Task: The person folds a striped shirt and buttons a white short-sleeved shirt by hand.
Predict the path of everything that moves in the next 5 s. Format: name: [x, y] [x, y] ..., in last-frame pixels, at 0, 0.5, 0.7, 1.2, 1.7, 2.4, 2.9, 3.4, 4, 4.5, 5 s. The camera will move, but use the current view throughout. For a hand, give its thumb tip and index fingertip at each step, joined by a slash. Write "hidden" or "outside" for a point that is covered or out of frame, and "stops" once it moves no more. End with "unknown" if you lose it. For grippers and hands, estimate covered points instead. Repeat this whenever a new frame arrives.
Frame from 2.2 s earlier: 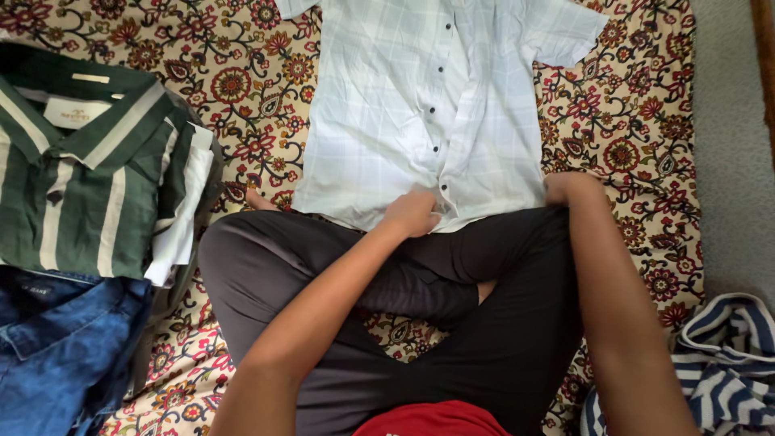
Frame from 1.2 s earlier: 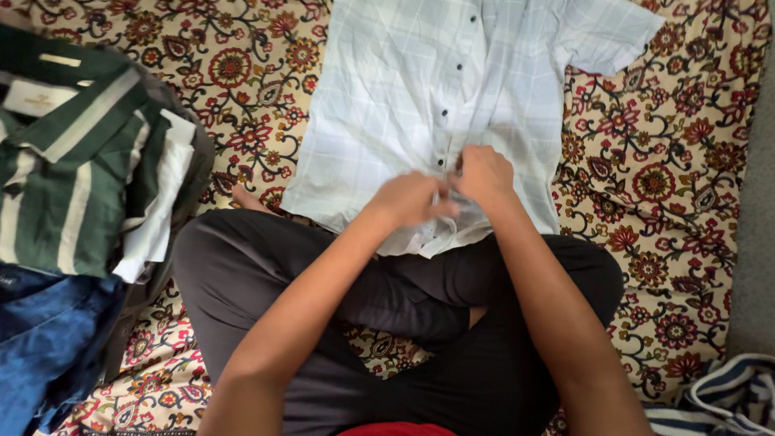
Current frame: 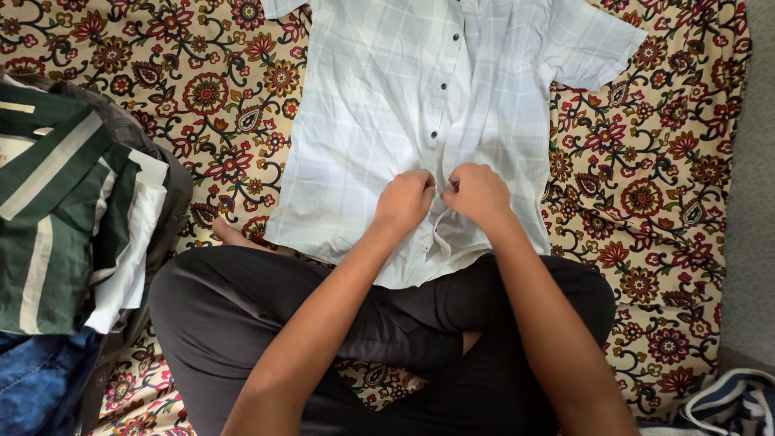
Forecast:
left hand: [430, 189]/[428, 187] [436, 187]/[435, 182] [438, 184]/[437, 180] [436, 181]/[437, 177] [436, 179]/[437, 175] [433, 177]/[434, 170] [432, 177]/[435, 172] stops
right hand: [449, 194]/[454, 189] [449, 184]/[454, 181] [452, 182]/[454, 178] [452, 183]/[456, 173] [450, 182]/[450, 175] [449, 182]/[445, 178] [443, 185]/[444, 178] [437, 187]/[441, 177] [435, 188]/[441, 180] [435, 189]/[441, 183] [434, 182]/[439, 180]

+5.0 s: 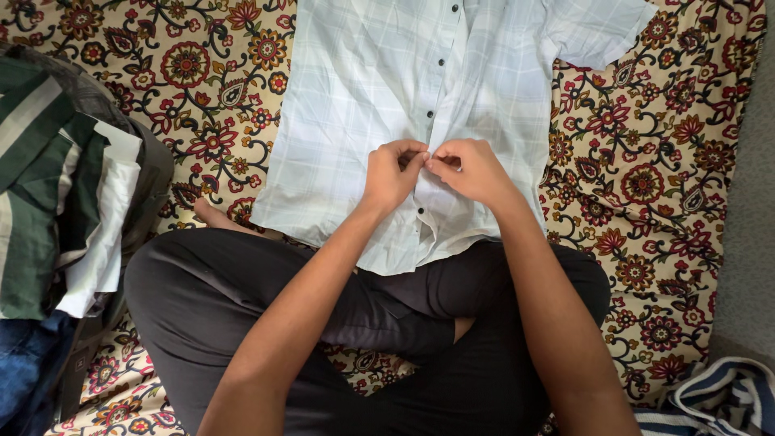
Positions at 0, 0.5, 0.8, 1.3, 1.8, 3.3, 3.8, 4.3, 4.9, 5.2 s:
white checked short-sleeved shirt: [430, 94] [428, 94] [426, 95] [431, 119] [438, 147] [409, 193] [415, 192] [413, 209] [418, 199] [418, 204]
left hand: [424, 155]/[426, 151] [425, 155]/[425, 152] [428, 161]/[424, 155] [344, 155]/[326, 138] [310, 202]/[285, 186] [447, 47]/[431, 34] [448, 8]/[438, 7] [413, 205]/[407, 182] [402, 218]/[406, 216] [407, 223]/[407, 218]
right hand: [428, 166]/[433, 164] [434, 165]/[434, 167] [437, 165]/[436, 168] [524, 207]/[547, 213] [552, 215]/[546, 197] [403, 260]/[426, 254] [407, 259]/[418, 228] [416, 266]/[428, 265] [422, 225]/[441, 214] [436, 216]/[441, 208]

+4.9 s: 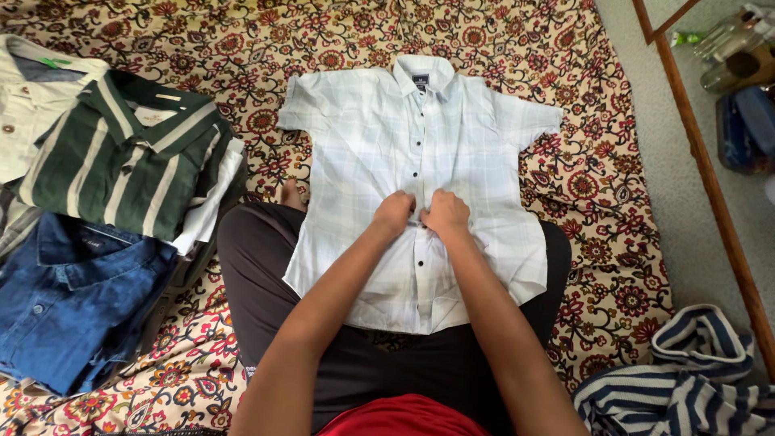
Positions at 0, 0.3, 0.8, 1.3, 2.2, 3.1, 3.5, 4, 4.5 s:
left hand: [407, 211]/[409, 210] [410, 209]/[410, 206] [415, 202]/[414, 200] [415, 198]/[418, 195] [415, 199]/[418, 195] [418, 195]/[416, 192] [422, 190]/[422, 190] stops
right hand: [423, 213]/[438, 205] [433, 201]/[437, 197] [429, 193]/[433, 191] [427, 199]/[432, 196] [424, 201]/[425, 197] [427, 192]/[428, 199] [429, 191]/[429, 190] stops

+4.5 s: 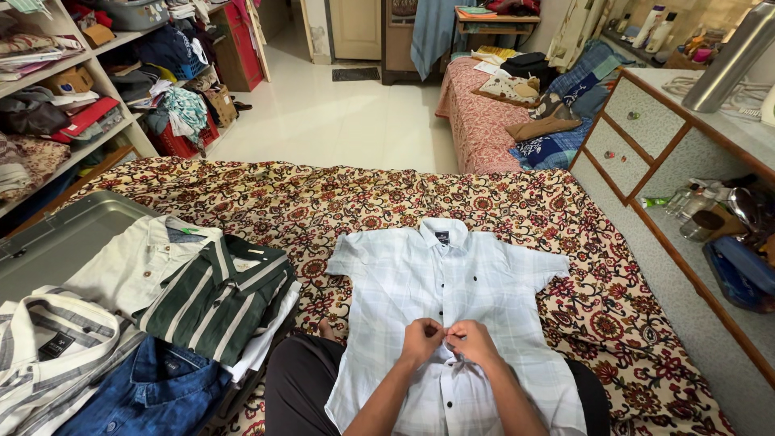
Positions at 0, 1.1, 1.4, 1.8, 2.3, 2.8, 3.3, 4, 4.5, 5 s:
left hand: [445, 330]/[441, 332] [442, 332]/[439, 332] [441, 331]/[440, 331] [439, 335]/[436, 335] [438, 337]/[436, 337] [437, 338]/[436, 337] [438, 339]/[437, 339] [439, 344]/[437, 342] [399, 352]/[386, 339] [344, 390]/[329, 369]
right hand: [447, 337]/[448, 335] [447, 338]/[448, 343] [447, 337]/[451, 340] [444, 339]/[446, 340] [446, 343]/[444, 344] [446, 345]/[444, 345] [445, 346]/[444, 348] [445, 349]/[447, 352] [505, 357]/[510, 346] [553, 401]/[573, 382]

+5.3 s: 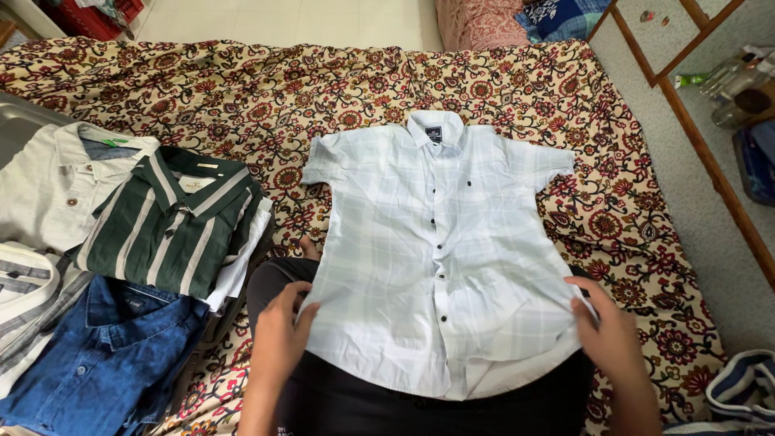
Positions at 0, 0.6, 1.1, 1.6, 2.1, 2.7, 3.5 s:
white checked short-sleeved shirt: [437, 239] [437, 249] [425, 254] [433, 253] [432, 256] [433, 257] [439, 256]
left hand: [315, 303]/[305, 286] [292, 328]/[283, 307] [379, 298]/[369, 272] [440, 273]/[433, 266] [438, 270]/[429, 268] [432, 253]/[431, 241] [437, 236]/[434, 235]
right hand: [573, 305]/[569, 285] [597, 360]/[582, 342] [507, 282]/[506, 262] [430, 240]/[440, 235] [446, 240]/[446, 232] [444, 239]/[448, 236] [447, 236]/[451, 241]

